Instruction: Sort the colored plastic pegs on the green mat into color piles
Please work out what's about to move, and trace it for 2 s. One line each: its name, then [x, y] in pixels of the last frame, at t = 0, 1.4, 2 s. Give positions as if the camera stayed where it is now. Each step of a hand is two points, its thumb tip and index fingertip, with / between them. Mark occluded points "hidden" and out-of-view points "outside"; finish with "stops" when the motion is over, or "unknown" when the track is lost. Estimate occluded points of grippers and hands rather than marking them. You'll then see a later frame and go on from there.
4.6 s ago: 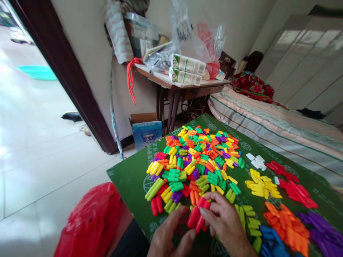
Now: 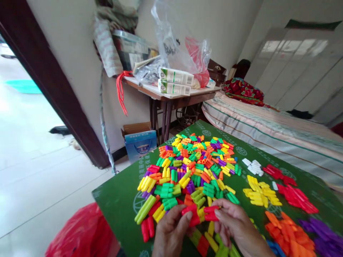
left hand: [192, 213]/[192, 214] [146, 232]/[149, 213] [144, 220]/[145, 204]
right hand: [215, 210]/[209, 213] [185, 190]/[179, 181] [168, 206]/[166, 190]

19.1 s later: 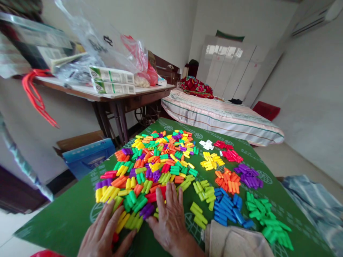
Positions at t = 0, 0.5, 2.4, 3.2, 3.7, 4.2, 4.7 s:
red plastic bag: [46, 254] [46, 254] outside hidden outside hidden hidden
left hand: [129, 231]/[124, 206] [129, 229]/[124, 204] outside outside unknown
right hand: [145, 219]/[156, 189] [153, 217]/[162, 188] outside outside outside unknown

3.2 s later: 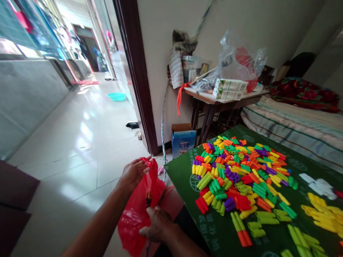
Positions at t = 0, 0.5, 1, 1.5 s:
red plastic bag: [139, 207] [148, 187] [147, 191] [128, 204]
left hand: [148, 165]/[146, 161] [142, 153]/[136, 149] [145, 145]/[138, 139] [126, 121]/[121, 109]
right hand: [142, 234]/[149, 212] [147, 235]/[147, 220] unknown

